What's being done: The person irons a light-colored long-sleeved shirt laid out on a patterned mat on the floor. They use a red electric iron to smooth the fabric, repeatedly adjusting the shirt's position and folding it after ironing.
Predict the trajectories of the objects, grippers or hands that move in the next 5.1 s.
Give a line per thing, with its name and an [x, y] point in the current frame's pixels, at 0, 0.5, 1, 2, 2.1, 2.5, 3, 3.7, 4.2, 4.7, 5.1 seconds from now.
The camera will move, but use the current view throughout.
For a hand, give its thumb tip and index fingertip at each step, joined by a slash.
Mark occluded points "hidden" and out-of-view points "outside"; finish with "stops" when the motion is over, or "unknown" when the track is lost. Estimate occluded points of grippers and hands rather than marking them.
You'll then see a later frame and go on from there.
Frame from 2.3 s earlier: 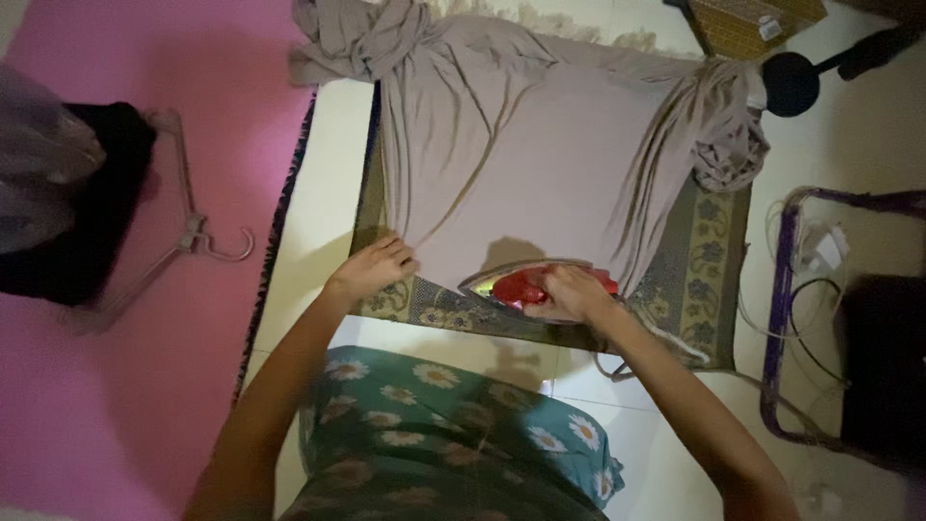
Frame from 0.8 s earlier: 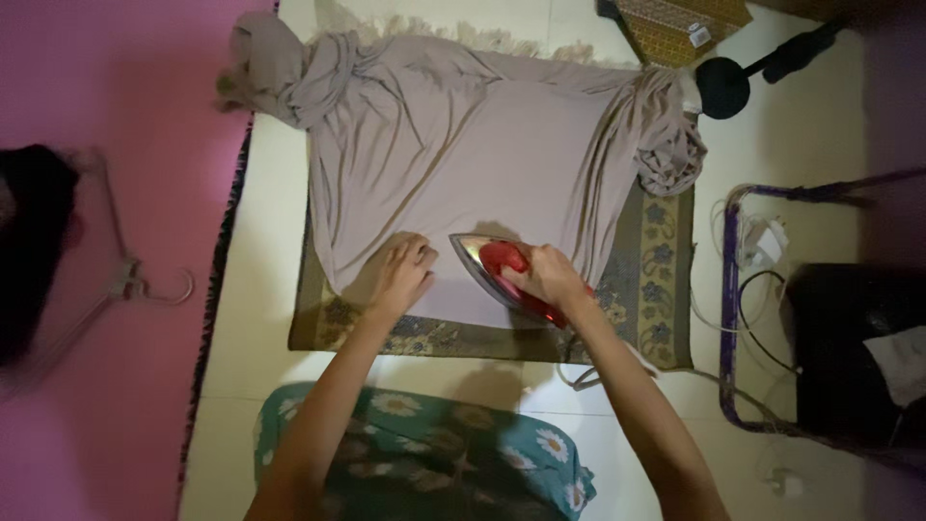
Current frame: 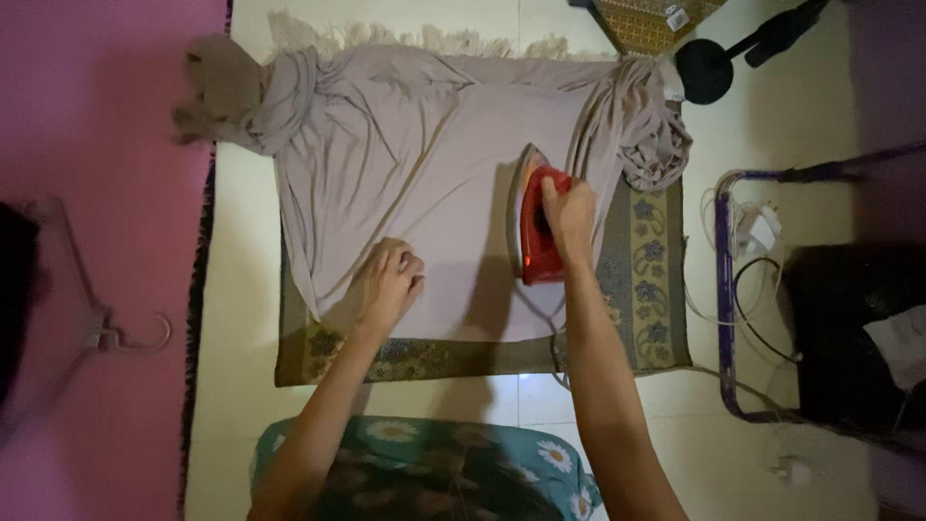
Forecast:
red electric iron: [541, 220] [538, 215] [511, 238] [453, 281] [451, 280] [448, 286] [408, 288] [371, 294] [388, 296] [365, 293] [384, 289]
light taupe long-sleeved shirt: [449, 188] [449, 188] [449, 188] [438, 181] [436, 182] [437, 178] [442, 169] [438, 170] [439, 177] [453, 177] [458, 171]
left hand: [421, 283]/[416, 270] [419, 282]/[414, 266] [402, 259]/[406, 255] [308, 249]/[286, 238] [306, 245]/[289, 240] [297, 260]/[290, 254] [283, 279]/[283, 276] [273, 276]/[269, 277] [277, 283]/[270, 272] [276, 283]/[269, 272] [276, 269]/[277, 264]
right hand: [547, 179]/[557, 187] [543, 178]/[554, 185] [508, 209]/[518, 209] [434, 284]/[439, 261] [432, 275]/[441, 258] [431, 292]/[430, 262] [394, 304]/[382, 268] [352, 320]/[383, 295] [376, 317]/[388, 294] [342, 315]/[365, 287] [361, 310]/[378, 280]

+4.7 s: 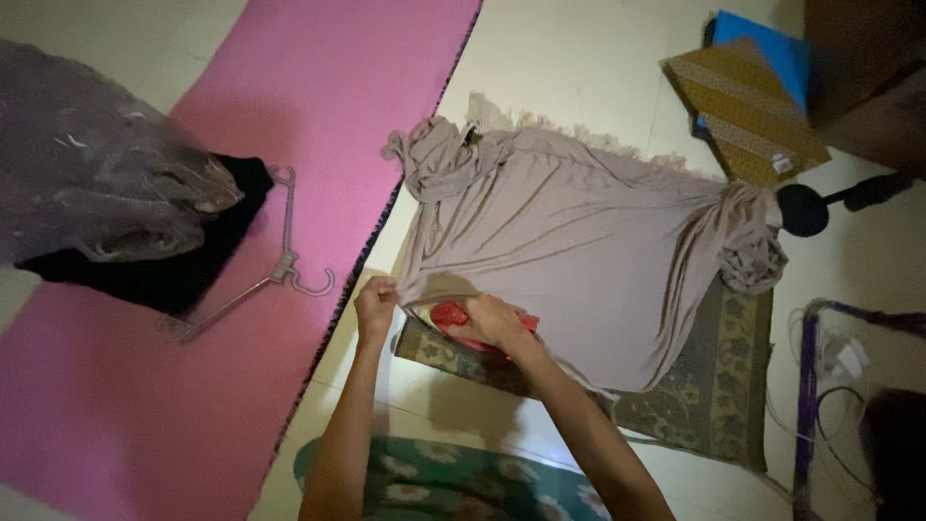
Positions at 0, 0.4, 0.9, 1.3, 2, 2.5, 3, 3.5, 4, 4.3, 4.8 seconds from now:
red electric iron: [472, 321] [489, 323] [482, 326] [479, 317] [485, 320] [485, 326] [525, 325] [540, 335] [530, 336] [516, 315] [506, 312]
left hand: [394, 294]/[392, 284] [397, 283]/[400, 279] [436, 248]/[438, 246] [494, 280]/[493, 269] [521, 338]/[496, 316] [599, 326]/[582, 280] [451, 296]/[461, 287] [430, 236]/[432, 226] [450, 240]/[449, 231] [446, 237]/[445, 230] [455, 241]/[456, 235]
right hand: [450, 333]/[471, 317] [467, 334]/[484, 315] [451, 329]/[471, 313] [458, 323]/[484, 313] [463, 325]/[491, 319] [461, 333]/[486, 322] [504, 329]/[519, 312] [526, 338]/[542, 327] [510, 346]/[529, 334] [494, 315]/[518, 306] [482, 320]/[502, 311]

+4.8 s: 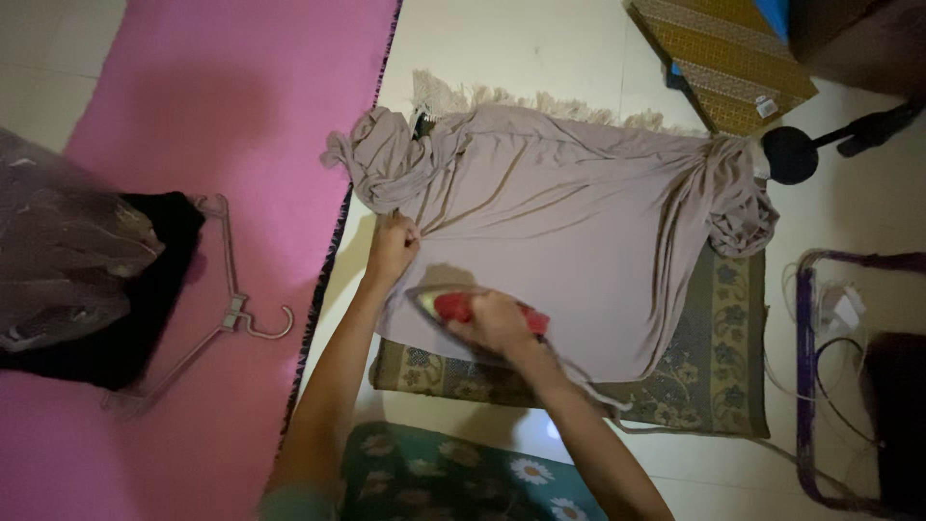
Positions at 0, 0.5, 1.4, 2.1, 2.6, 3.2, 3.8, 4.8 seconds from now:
red electric iron: [476, 314] [499, 299] [585, 272] [600, 260] [633, 269] [563, 269] [631, 267] [533, 248]
left hand: [414, 241]/[413, 236] [429, 240]/[429, 230] [484, 233]/[477, 203] [512, 255]/[516, 218] [512, 256]/[514, 220] [508, 254]/[499, 210] [508, 250]/[502, 210] [433, 200]/[434, 186]
right hand: [451, 327]/[472, 312] [478, 296]/[496, 283] [571, 246]/[588, 246] [598, 233]/[611, 236] [650, 235]/[663, 244] [561, 240]/[576, 244] [638, 236]/[656, 245] [519, 259]/[527, 238]

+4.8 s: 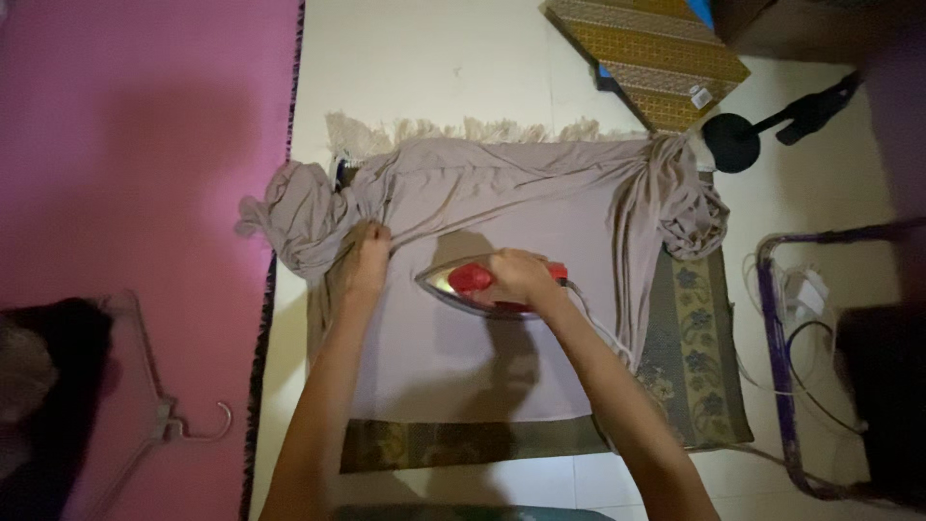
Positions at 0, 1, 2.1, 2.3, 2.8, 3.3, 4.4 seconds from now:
red electric iron: [491, 285] [469, 267] [432, 287] [418, 287] [445, 305] [424, 314] [507, 287]
light taupe long-sleeved shirt: [492, 272] [485, 266] [481, 279] [474, 280] [479, 277] [476, 279] [487, 278]
left hand: [380, 247]/[379, 231] [358, 274]/[342, 242] [351, 314]/[340, 296] [349, 342]/[338, 314] [355, 369]/[354, 343] [341, 348]/[335, 343] [413, 292]/[407, 259]
right hand: [476, 300]/[483, 274] [455, 282]/[473, 259] [412, 302]/[424, 273] [393, 297]/[413, 271] [425, 317]/[439, 286] [402, 328]/[421, 298] [482, 270]/[503, 260]

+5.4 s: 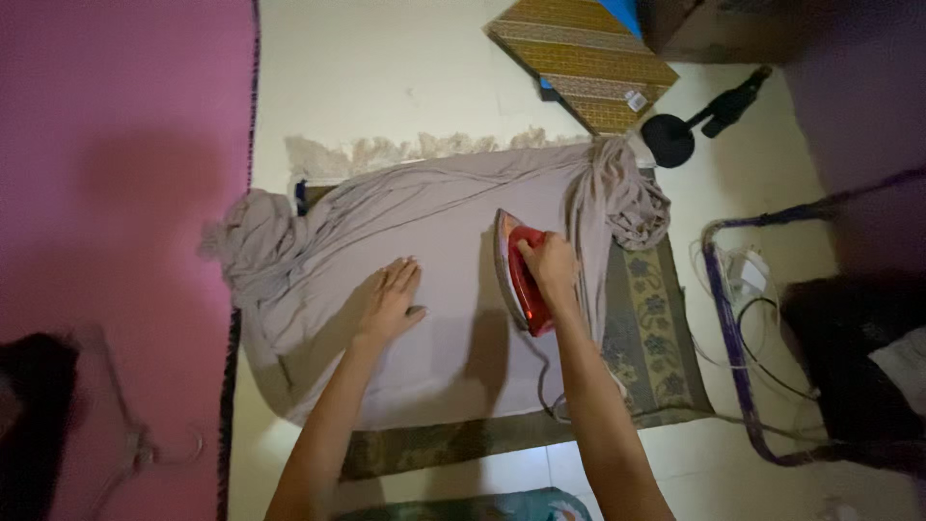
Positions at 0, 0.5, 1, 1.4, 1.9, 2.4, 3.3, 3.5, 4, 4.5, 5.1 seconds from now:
red electric iron: [527, 274] [533, 294] [541, 275] [497, 294] [396, 303] [417, 334] [404, 353] [386, 358] [394, 365] [379, 355] [421, 261]
left hand: [423, 313]/[417, 267] [423, 310]/[415, 273] [419, 308]/[416, 276] [382, 316]/[375, 297] [300, 334]/[284, 329] [300, 342]/[294, 339] [295, 359]/[294, 351] [292, 356]/[291, 350] [290, 355]/[290, 350] [302, 338]/[300, 335] [350, 251]/[349, 242]
right hand: [521, 245]/[542, 245] [530, 260]/[545, 268] [536, 247]/[557, 246] [477, 295]/[486, 270] [378, 320]/[393, 291] [399, 354]/[421, 321] [391, 377]/[389, 339] [370, 382]/[382, 344] [380, 396]/[380, 359] [361, 379]/[371, 345] [395, 256]/[409, 240]

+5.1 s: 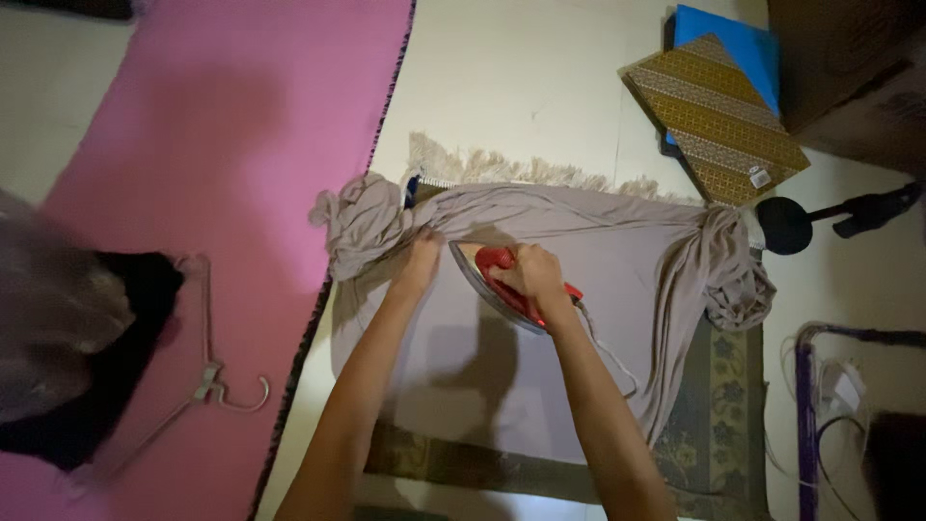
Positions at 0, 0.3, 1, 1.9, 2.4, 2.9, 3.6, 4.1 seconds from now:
red electric iron: [514, 284] [519, 292] [498, 274] [481, 289] [474, 301] [544, 322] [618, 328] [609, 349]
left hand: [438, 250]/[440, 241] [436, 229]/[437, 211] [429, 203]/[431, 189] [420, 223]/[430, 206] [427, 238]/[436, 236] [462, 282]/[473, 268] [471, 282]/[472, 277] [527, 295]/[526, 294]
right hand: [491, 272]/[507, 259] [497, 292]/[510, 270] [477, 276]/[501, 264] [458, 304]/[479, 281] [451, 318]/[477, 302] [523, 320]/[532, 295] [614, 303]/[634, 304] [606, 322]/[625, 324]

